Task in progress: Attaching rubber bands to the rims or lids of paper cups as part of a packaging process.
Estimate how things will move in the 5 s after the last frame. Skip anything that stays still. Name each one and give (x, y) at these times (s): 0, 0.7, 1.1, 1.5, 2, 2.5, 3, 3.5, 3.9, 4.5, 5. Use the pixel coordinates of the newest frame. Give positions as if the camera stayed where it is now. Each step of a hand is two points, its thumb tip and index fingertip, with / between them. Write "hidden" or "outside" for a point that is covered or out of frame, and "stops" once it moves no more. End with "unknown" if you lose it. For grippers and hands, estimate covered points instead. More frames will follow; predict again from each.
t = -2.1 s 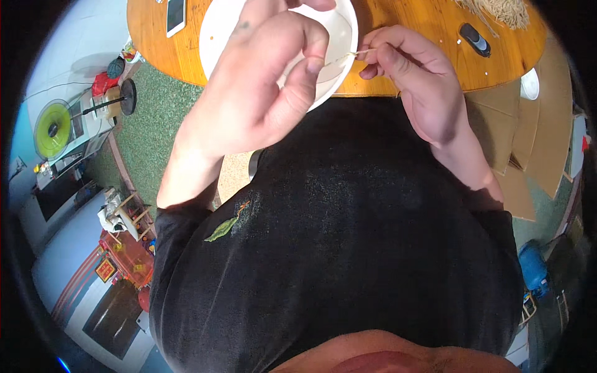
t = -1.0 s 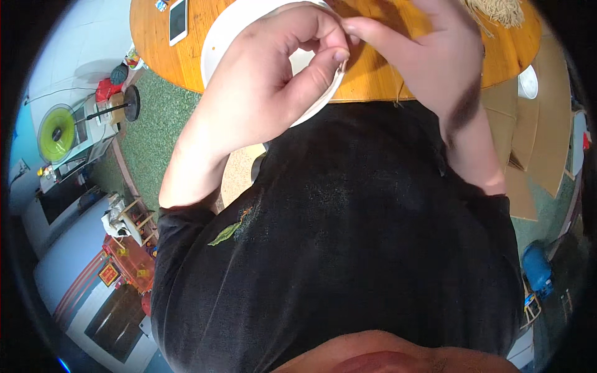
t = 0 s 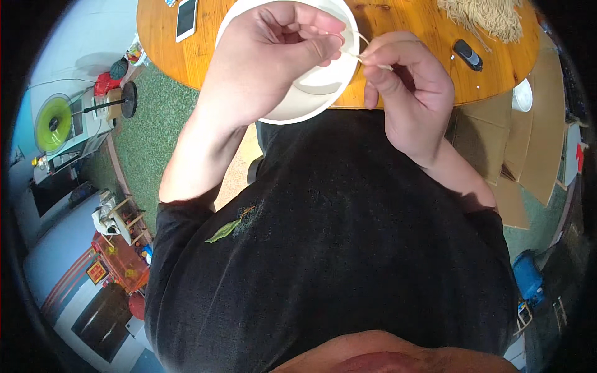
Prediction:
orange printed paper bucket: (294, 70) (325, 68) (330, 72) (312, 105) (328, 71) (315, 81) (319, 80) (312, 83) (310, 80) (335, 51) (316, 38)
beige string: (356, 45) (351, 35) (362, 36) (422, 52) (397, 65) (410, 79) (419, 79) (428, 127) (422, 119) (434, 114) (388, 91)
left hand: (337, 42)/(339, 30) (331, 34)/(325, 4) (362, 33)/outside (424, 60)/(433, 30) (365, 80)/(390, 34) (365, 83)/(373, 50) (387, 95)/(386, 74) (384, 93)/(386, 84) (365, 82)/(367, 81) (374, 117)/(400, 90) (294, 102)/(302, 91)
right hand: (370, 72)/(370, 64) (375, 100)/(382, 89) (376, 63)/(370, 59) (384, 67)/(372, 56) (398, 72)/(386, 66) (396, 90)/(387, 84) (398, 83)/(402, 75) (380, 101)/(385, 100) (387, 103)/(398, 101) (396, 121)/(410, 115) (507, 95)/(492, 80)

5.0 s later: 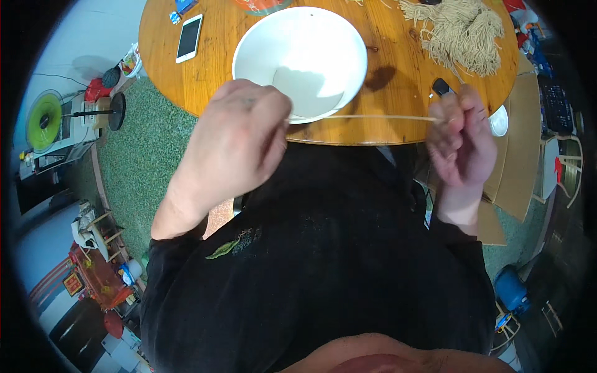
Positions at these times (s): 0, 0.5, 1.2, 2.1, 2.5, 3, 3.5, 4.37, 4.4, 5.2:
orange printed paper bucket: (299, 65) (260, 44) (246, 44) (248, 40) (248, 40) (259, 28) (276, 47) stops
beige string: (364, 117) (343, 94) (343, 39) (322, 44) (308, 73) (351, 24) (319, 62) (320, 59) (321, 59) (326, 70)
left hand: (275, 126)/(283, 116) (201, 70)/(208, 59) (275, 108)/(248, 70) (300, 76)/(310, 71) (308, 123)/(300, 125) (326, 76)/(299, 48) (291, 75)/(293, 51) (287, 75)/(296, 46) (288, 75)/(297, 46) (299, 78)/(301, 64)
right hand: (479, 114)/(464, 101) (455, 177)/(421, 130) (406, 55)/(399, 28) (346, 47)/(340, 18) (315, 132)/(308, 90) (379, 26)/(383, 16) (329, 72)/(330, 64) (336, 67)/(341, 61) (336, 67)/(341, 61) (332, 76)/(333, 70)

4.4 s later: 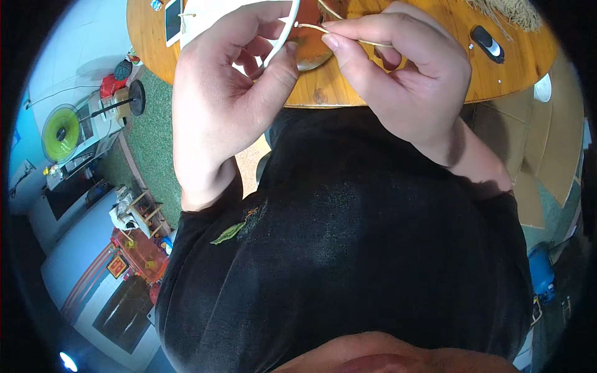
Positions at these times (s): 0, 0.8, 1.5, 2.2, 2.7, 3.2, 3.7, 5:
orange printed paper bucket: (266, 19) (263, 18) (275, 16) (288, 9) (292, 19) (292, 23) (302, 22) (315, 33)
beige string: (317, 28) (333, 38) (348, 24) (355, 34) (378, 34) (391, 55) (382, 63) (355, 42)
left hand: (285, 51)/(289, 12) (299, 53)/(301, 32) (325, 50)/(331, 41) (335, 54)/(337, 34) (356, 70)/(354, 55) (348, 71)/(365, 55) (348, 71)/(356, 62) (358, 45)/(366, 29)
right hand: (342, 36)/(348, 28) (342, 44)/(342, 37) (362, 50)/(363, 40) (363, 47)/(374, 39) (395, 74)/(411, 62) (382, 67)/(420, 30) (404, 72)/(422, 72) (381, 50)/(405, 26)

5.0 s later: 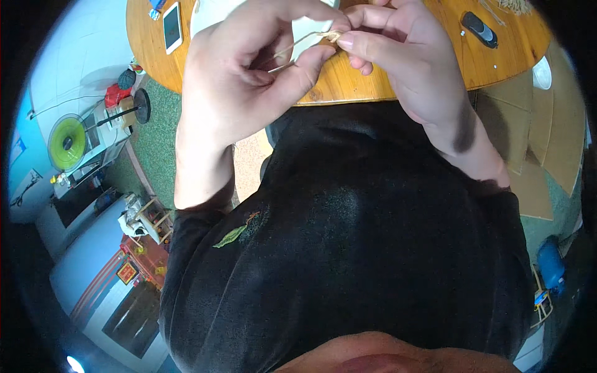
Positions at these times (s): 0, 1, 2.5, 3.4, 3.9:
orange printed paper bucket: (280, 33) (285, 43) (294, 33) (279, 114) (293, 78)
beige string: (322, 36) (314, 24) (307, 39) (350, 66) (374, 53)
left hand: (321, 38)/(323, 20) (304, 16)/(294, 24) (294, 12)/(284, 16) (386, 39)/(424, 6) (359, 85)/(360, 70)
right hand: (353, 41)/(378, 14) (330, 32)/(336, 25) (350, 21)/(346, 18) (359, 71)/(341, 72) (387, 57)/(360, 61)

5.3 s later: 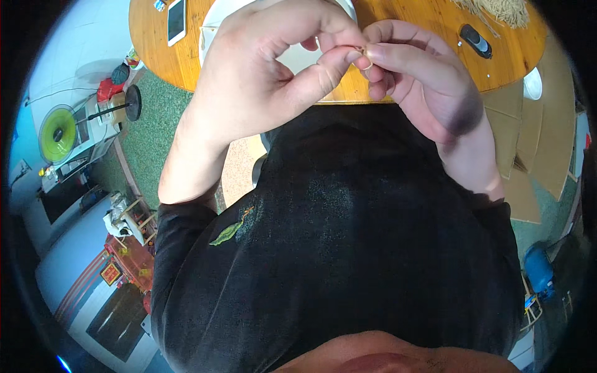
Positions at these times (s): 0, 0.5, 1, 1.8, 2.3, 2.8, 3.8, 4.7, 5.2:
orange printed paper bucket: (294, 51) (287, 34) (292, 51) (297, 55) (296, 56) (288, 58) (297, 45) (345, 23) hidden
beige string: (366, 58) (372, 61) (361, 62) (367, 50) (363, 56) (369, 53) (379, 83) (265, 125) outside
left hand: (357, 70)/(365, 58) (364, 65)/(365, 59) (359, 64)/(356, 57) (355, 68)/(355, 45) (378, 77)/(378, 63) (370, 59)/(377, 47) (352, 92)/(380, 75) (313, 156)/(262, 140) (286, 31)/outside
right hand: (385, 47)/(360, 44) (390, 50)/(364, 41) (387, 48)/(361, 47) (374, 48)/(374, 42) (380, 64)/(391, 46) (369, 70)/(378, 66) (391, 82)/(420, 64) unknown

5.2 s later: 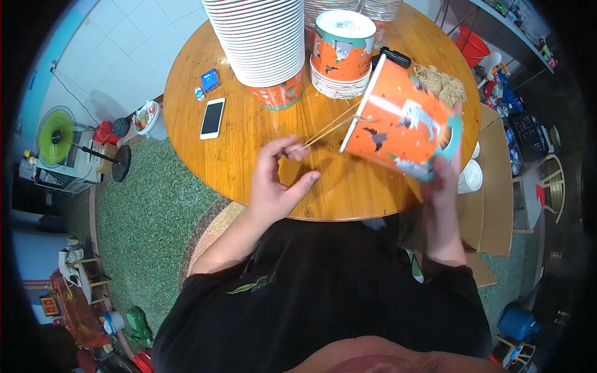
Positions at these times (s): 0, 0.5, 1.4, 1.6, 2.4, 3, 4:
orange printed paper bucket: (401, 119) (347, 30) (316, 41) (316, 41) (316, 41) (316, 41) hidden
orange printed paper bucket: hidden hidden hidden hidden outside (292, 157) (296, 145)
left hand: (320, 179)/(296, 139) (313, 186)/(307, 163) (312, 187)/(306, 169) (310, 186)/(305, 172) (302, 184)/(294, 172) (289, 202)/(293, 191) (311, 213)/(311, 200)
right hand: (434, 155)/(451, 106) (338, 2)/outside outside outside unknown

